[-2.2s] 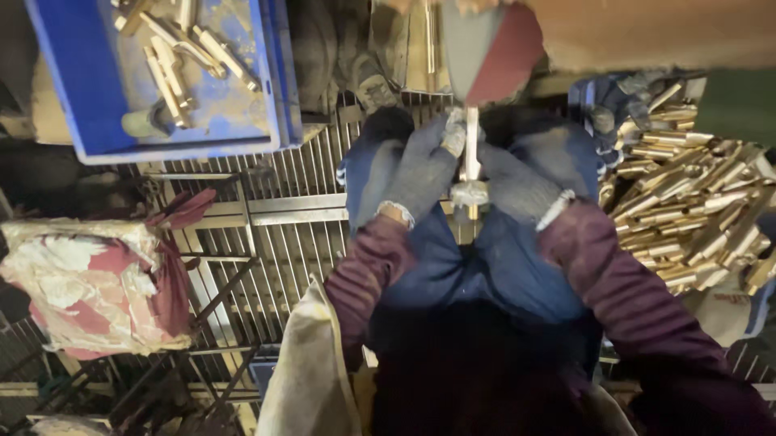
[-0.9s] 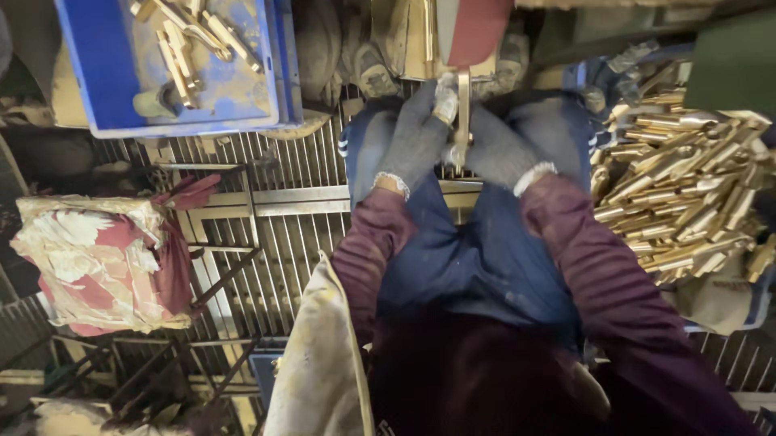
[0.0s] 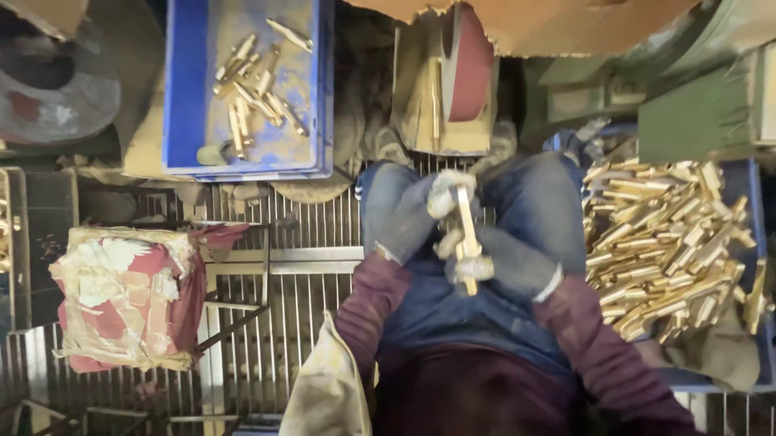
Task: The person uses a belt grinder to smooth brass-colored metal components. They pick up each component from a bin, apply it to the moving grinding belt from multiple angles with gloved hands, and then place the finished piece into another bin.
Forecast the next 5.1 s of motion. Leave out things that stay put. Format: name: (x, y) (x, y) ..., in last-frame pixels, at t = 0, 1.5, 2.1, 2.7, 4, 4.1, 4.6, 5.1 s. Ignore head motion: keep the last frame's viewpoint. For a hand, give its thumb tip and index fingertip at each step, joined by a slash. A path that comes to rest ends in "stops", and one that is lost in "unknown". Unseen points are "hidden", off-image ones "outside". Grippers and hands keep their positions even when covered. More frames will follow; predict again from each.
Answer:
brass metal component: hidden hidden (515, 230) (449, 89) (484, 97) (479, 102) (484, 107) (490, 104)
left hand: (459, 190)/(468, 184) (308, 124)/(317, 128) (497, 230)/(495, 183) (430, 61)/(423, 47) (443, 105)/(448, 104) (441, 108)/(446, 109) (442, 114)/(446, 114) (448, 118)/(449, 116)
right hand: (460, 263)/(446, 249) (589, 157)/(596, 153) (528, 243)/(537, 211) (459, 117)/(458, 107) (503, 101)/(511, 81) (499, 102)/(505, 86) (506, 110)/(509, 95) (510, 107)/(515, 92)

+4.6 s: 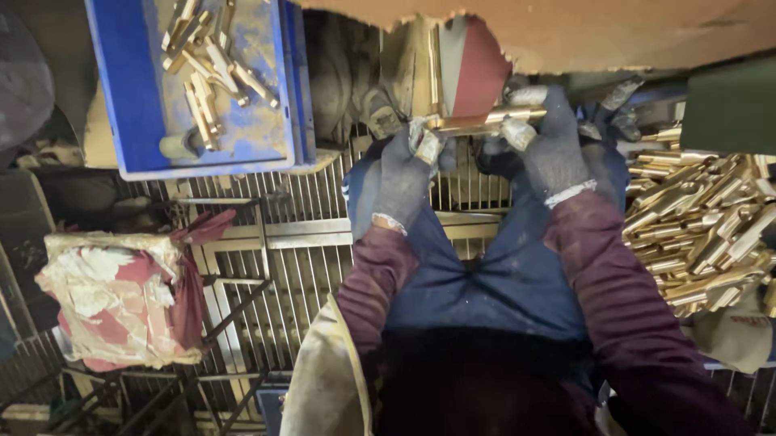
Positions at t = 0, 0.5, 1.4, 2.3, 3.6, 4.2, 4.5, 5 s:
brass metal component: (485, 120) (491, 116) (498, 96) (554, 204) (471, 148) (494, 212) (467, 146) (484, 150)
left hand: (435, 132)/(441, 129) (442, 136)/(445, 131) (460, 105)/(467, 112) (481, 213)/(486, 179) (451, 140)/(464, 128) (482, 197)/(484, 170) (455, 128)/(462, 111) (466, 145)/(474, 137)
right hand: (511, 122)/(516, 102) (516, 124)/(523, 102) (511, 124)/(529, 96) (564, 221)/(593, 211) (464, 156)/(454, 161) (485, 248)/(483, 199) (448, 179)/(448, 158) (466, 146)/(457, 146)

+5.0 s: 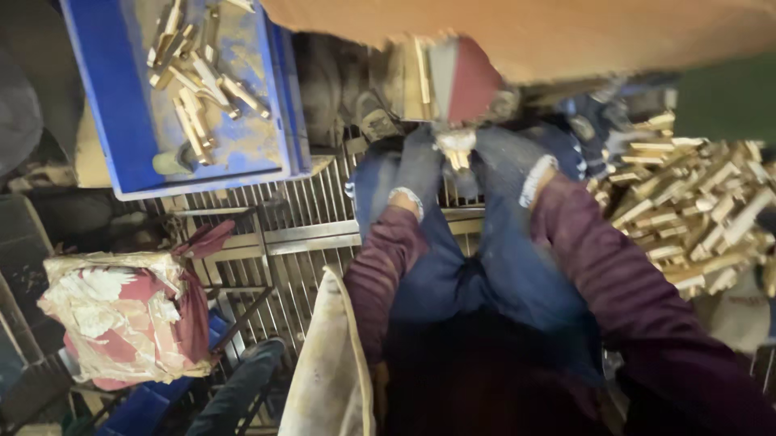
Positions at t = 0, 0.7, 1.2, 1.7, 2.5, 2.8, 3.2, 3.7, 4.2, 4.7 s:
brass metal component: (456, 145) (212, 161) hidden hidden (189, 94) stops
brass metal component: hidden hidden hidden (516, 256) (411, 108) (413, 107) (449, 160) (452, 110) (443, 102) (450, 127)
left hand: (438, 143)/(444, 134) (218, 190)/(213, 193) (230, 166)/(244, 167) (479, 237)/(480, 216) (394, 87)/(379, 69) (394, 76)/(388, 76) (398, 177)/(397, 150) (406, 144)/(399, 126) (402, 114)/(407, 115) (411, 137)/(416, 132)
right hand: (435, 145)/(426, 146) (673, 139)/(684, 122) (720, 105)/(742, 99) (543, 270)/(538, 232) (428, 137)/(426, 118) (427, 131)/(427, 127) (479, 179)/(466, 160) (477, 114)/(479, 87) (462, 102)/(465, 97) (481, 122)/(482, 106)

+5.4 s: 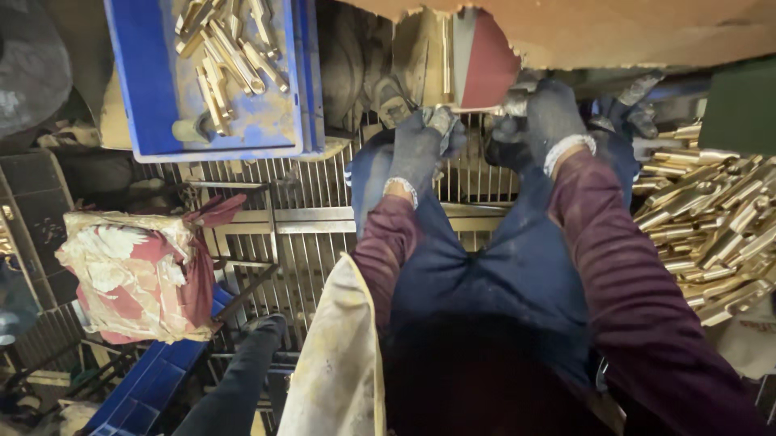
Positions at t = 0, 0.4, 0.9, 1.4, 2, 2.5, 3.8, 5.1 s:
brass metal component: (485, 110) (504, 113) (516, 110) (518, 122) (549, 237) (483, 155) (498, 197) (495, 267)
left hand: (446, 111)/(453, 114) (462, 120)/(466, 117) (479, 114)/(485, 121) (479, 124)/(484, 130) (495, 250)/(506, 201) (473, 140)/(478, 120) (488, 196)/(494, 166) (487, 224)/(502, 213)
right hand: (522, 114)/(521, 99) (532, 121)/(542, 98) (537, 122)/(558, 100) (539, 126)/(549, 104) (553, 271)/(594, 253) (467, 190)/(467, 159) (487, 241)/(490, 202) (495, 324)/(475, 292)

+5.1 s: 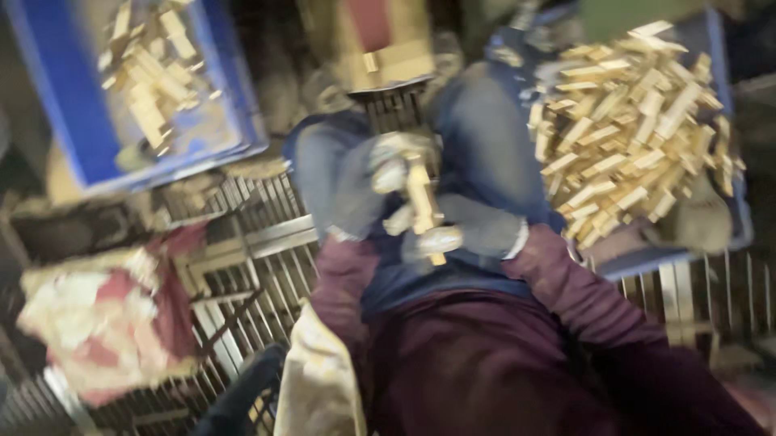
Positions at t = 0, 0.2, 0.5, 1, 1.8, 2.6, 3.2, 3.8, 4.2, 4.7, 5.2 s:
brass metal component: (423, 206) (277, 178) (229, 148) (146, 96) stops
brass metal component: hidden hidden hidden hidden (374, 180) (360, 72) (411, 140) (382, 73) (384, 57) (377, 64) (396, 62)
left hand: (393, 158)/(404, 146) (224, 163)/(231, 152) (149, 139)/(166, 148) (210, 157)/(221, 153) (346, 164)/(350, 160) (337, 42)/(335, 48) (362, 156)/(336, 117) (345, 86)/(351, 81) (346, 70)/(354, 71) (345, 78)/(353, 76) (364, 77)/(374, 79)
right hand: (419, 240)/(397, 221) (489, 151)/(487, 123) (562, 91)/(571, 71) (561, 86)/(557, 76) (393, 187)/(391, 148) (376, 92)/(377, 92) (445, 138)/(441, 108) (408, 60)/(408, 46) (415, 51)/(416, 39) (409, 53)/(405, 40) (417, 58)/(420, 37)

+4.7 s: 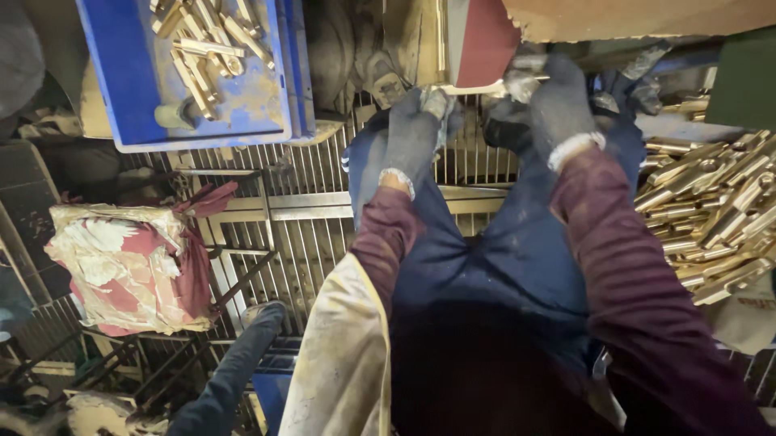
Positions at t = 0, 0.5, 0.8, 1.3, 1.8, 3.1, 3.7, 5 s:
brass metal component: (483, 87) (508, 95) (512, 98) (523, 109) (532, 272) (482, 146) (491, 138) (475, 133)
left hand: (441, 95)/(450, 91) (465, 102)/(473, 104) (473, 96)/(481, 104) (479, 111)/(487, 118) (466, 259)/(465, 230) (473, 115)/(484, 109) (479, 138)/(488, 117) (465, 121)/(475, 117)
right hand: (524, 85)/(524, 67) (534, 99)/(546, 75) (549, 93)/(552, 73) (539, 121)/(565, 92) (549, 295)/(574, 273) (465, 178)/(462, 153) (480, 155)/(471, 150) (473, 126)/(458, 130)

